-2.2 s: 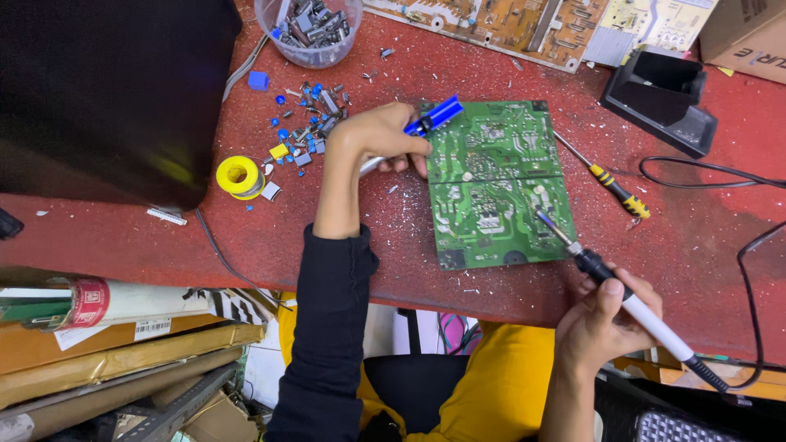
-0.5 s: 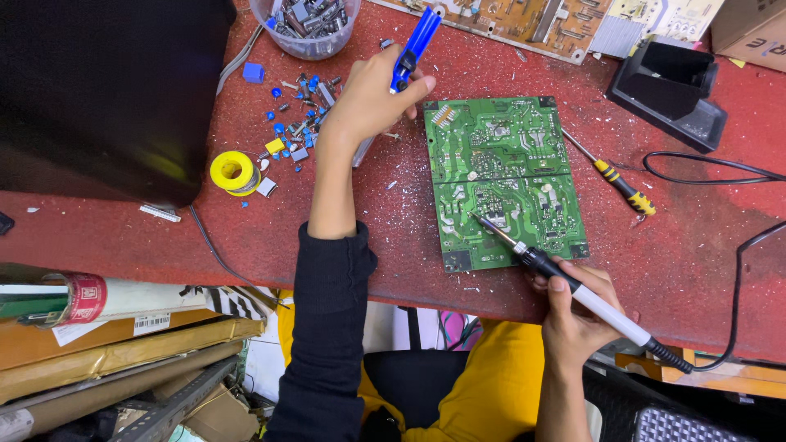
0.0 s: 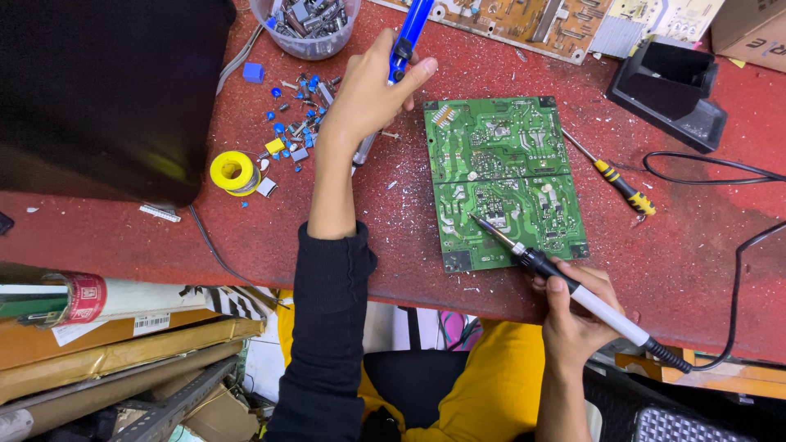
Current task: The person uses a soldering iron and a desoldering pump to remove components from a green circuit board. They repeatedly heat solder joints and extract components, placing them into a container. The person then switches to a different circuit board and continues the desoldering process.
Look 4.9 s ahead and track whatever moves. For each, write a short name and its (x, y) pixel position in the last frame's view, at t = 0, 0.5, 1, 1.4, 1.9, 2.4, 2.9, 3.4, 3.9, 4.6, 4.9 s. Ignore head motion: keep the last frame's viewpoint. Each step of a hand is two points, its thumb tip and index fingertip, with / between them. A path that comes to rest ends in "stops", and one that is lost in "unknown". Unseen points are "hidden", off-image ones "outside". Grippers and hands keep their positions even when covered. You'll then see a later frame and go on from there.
blue and silver desoldering pump: (391, 86) (391, 86) (393, 75) (467, 85) (463, 83) (476, 102) (499, 116) (506, 140) (392, 52) (380, 58) (378, 52)
left hand: (435, 64)/(411, 66) (435, 65)/(409, 66) (435, 45)/(416, 45) (500, 73)/(504, 52) (483, 85)/(489, 53) (496, 105)/(501, 87) (516, 134)/(526, 100) (521, 172)/(533, 147) (351, 11)/(397, 40) (366, 17)/(345, 23) (400, 38)/(381, 5)
right hand: (556, 275)/(566, 266) (557, 277)/(563, 269) (556, 275)/(561, 269) (556, 276)/(562, 268) (554, 276)/(559, 269) (560, 277)/(565, 271) (566, 279)/(571, 274) (567, 281)/(573, 274) (571, 280)/(576, 273) (565, 272)/(570, 264) (565, 274)/(570, 266)

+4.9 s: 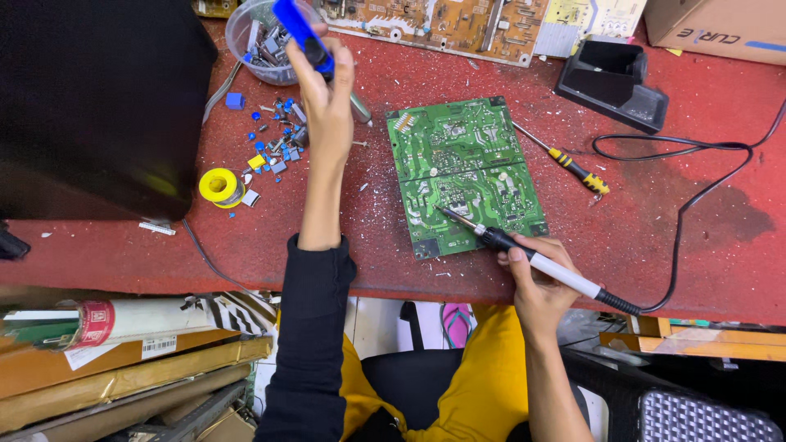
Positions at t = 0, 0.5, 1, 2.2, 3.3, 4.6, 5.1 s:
soldering iron with white handle: (534, 259) (531, 265) (546, 177) (547, 151) (585, 138) (563, 117) (572, 118)
blue and silver desoldering pump: (325, 68) (313, 113) (327, 138) (375, 153) (446, 160) (385, 102) (360, 70)
left hand: (341, 54)/(323, 30) (317, 109)/(316, 94) (339, 136)/(314, 111) (367, 165)/(381, 128) (468, 177)/(466, 162) (409, 109)/(396, 94) (367, 46)/(372, 45)
right hand: (516, 246)/(520, 239) (511, 252)/(514, 251) (519, 176)/(519, 176) (526, 148)/(520, 148) (569, 127)/(565, 125) (550, 107)/(546, 104) (559, 108)/(554, 107)

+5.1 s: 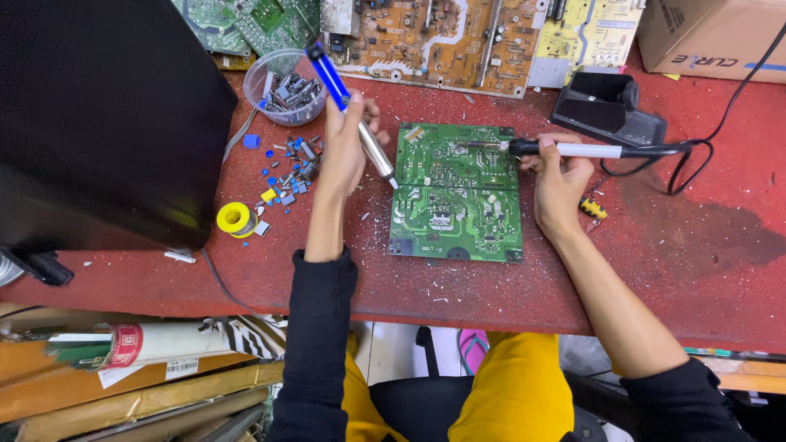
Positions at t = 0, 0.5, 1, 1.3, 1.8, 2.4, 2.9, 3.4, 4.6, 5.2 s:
soldering iron with white handle: (559, 149) (563, 148) (562, 147) (562, 147) (570, 146) (521, 173) stops
blue and silver desoldering pump: (352, 115) (315, 140) (317, 141) (336, 133) (388, 137) (325, 115) (329, 115) (355, 112) (380, 125) (384, 127)
left hand: (357, 95)/(363, 93) (234, 132)/(307, 153) (260, 124)/(312, 136) (311, 114)/(308, 119) (405, 142)/(404, 123) (340, 108)/(331, 95) (341, 112)/(340, 94) (360, 117)/(361, 88) (385, 128)/(392, 108) (389, 131)/(395, 111)
right hand: (546, 139)/(541, 138) (550, 137)/(546, 137) (549, 135)/(545, 136) (548, 134)/(545, 136) (556, 135)/(553, 135) (503, 173)/(500, 174) (495, 176)/(493, 175) stops

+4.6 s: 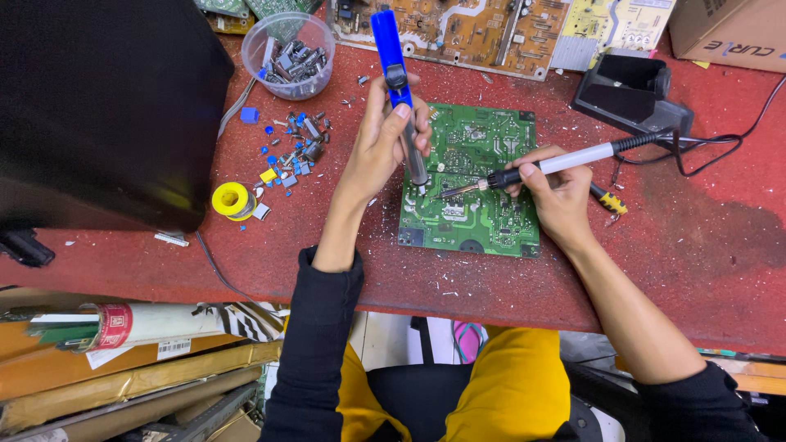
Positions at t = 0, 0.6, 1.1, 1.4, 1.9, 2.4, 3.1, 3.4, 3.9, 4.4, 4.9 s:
soldering iron with white handle: (543, 167) (543, 167) (545, 166) (554, 161) (566, 154) (585, 149) (548, 164) stops
blue and silver desoldering pump: (402, 103) (406, 106) (409, 107) (423, 115) (438, 125) (339, 105) (325, 107) (331, 105) stops
left hand: (407, 108)/(416, 84) (413, 111)/(419, 89) (417, 114)/(423, 91) (433, 123)/(438, 99) (446, 139)/(456, 110) (307, 99)/(350, 96) (320, 98)/(309, 109) (324, 98)/(317, 95) (326, 92)/(324, 92) stops
right hand: (522, 166)/(519, 165) (523, 165)/(519, 166) (525, 164)/(522, 165) (535, 156)/(531, 158) (549, 147)/(545, 148) (566, 139)/(560, 139) (530, 161)/(524, 163) stops

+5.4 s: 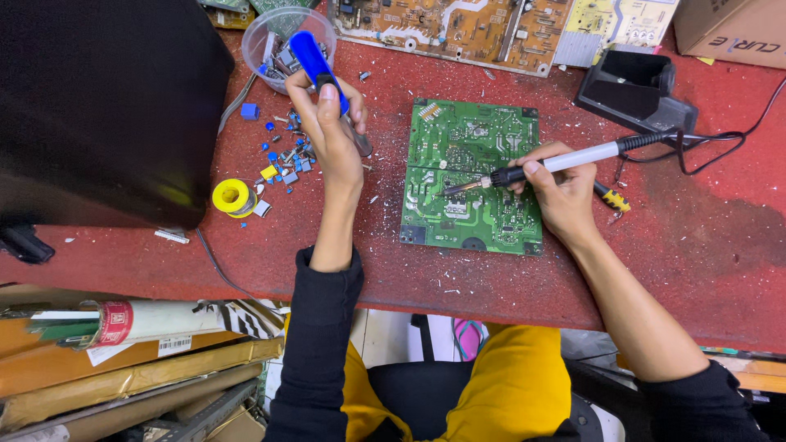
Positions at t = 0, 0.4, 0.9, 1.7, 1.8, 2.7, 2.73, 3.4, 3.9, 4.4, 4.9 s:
soldering iron with white handle: (547, 165) (557, 159) (592, 147) (675, 225) (674, 233) (647, 230) stops
blue and silver desoldering pump: (335, 99) (336, 100) (345, 96) (370, 113) (371, 112) (377, 115) (377, 115) (378, 116) (379, 116) (380, 117) (372, 117)
left hand: (330, 87)/(329, 88) (328, 88)/(327, 88) (346, 90)/(339, 90) (400, 102)/(364, 99) (401, 99)/(381, 96) (404, 99)/(390, 99) (404, 99)/(390, 99) (404, 99)/(390, 99) (405, 99)/(391, 99) (405, 100)/(391, 99) (399, 97)/(385, 99)
right hand: (526, 163)/(525, 164) (539, 156)/(535, 158) (573, 140)/(570, 143) (661, 210)/(658, 213) (659, 218)/(654, 221) (633, 216)/(628, 218) stops

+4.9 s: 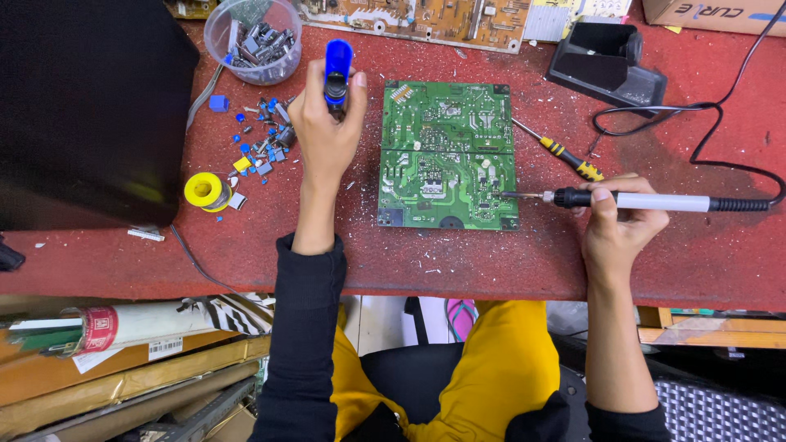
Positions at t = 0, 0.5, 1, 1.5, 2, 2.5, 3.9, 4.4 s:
soldering iron with white handle: (617, 200) (619, 203) (620, 179) (620, 201) (621, 205) (618, 207) (647, 200) (636, 202)
blue and silver desoldering pump: (335, 98) (336, 109) (417, 110) (426, 103) (444, 111) (452, 116) (458, 122) (352, 110)
left hand: (361, 76)/(348, 80) (339, 114)/(330, 83) (425, 116)/(413, 84) (436, 105)/(426, 82) (456, 118)/(448, 95) (461, 125)/(454, 102) (473, 129)/(473, 102) (346, 112)/(361, 132)
right hand: (602, 184)/(597, 189) (601, 192)/(598, 192) (595, 187)/(599, 172) (594, 198)/(599, 190) (597, 202)/(601, 195) (593, 203)/(597, 197) (628, 193)/(634, 191) (614, 196)/(618, 192)

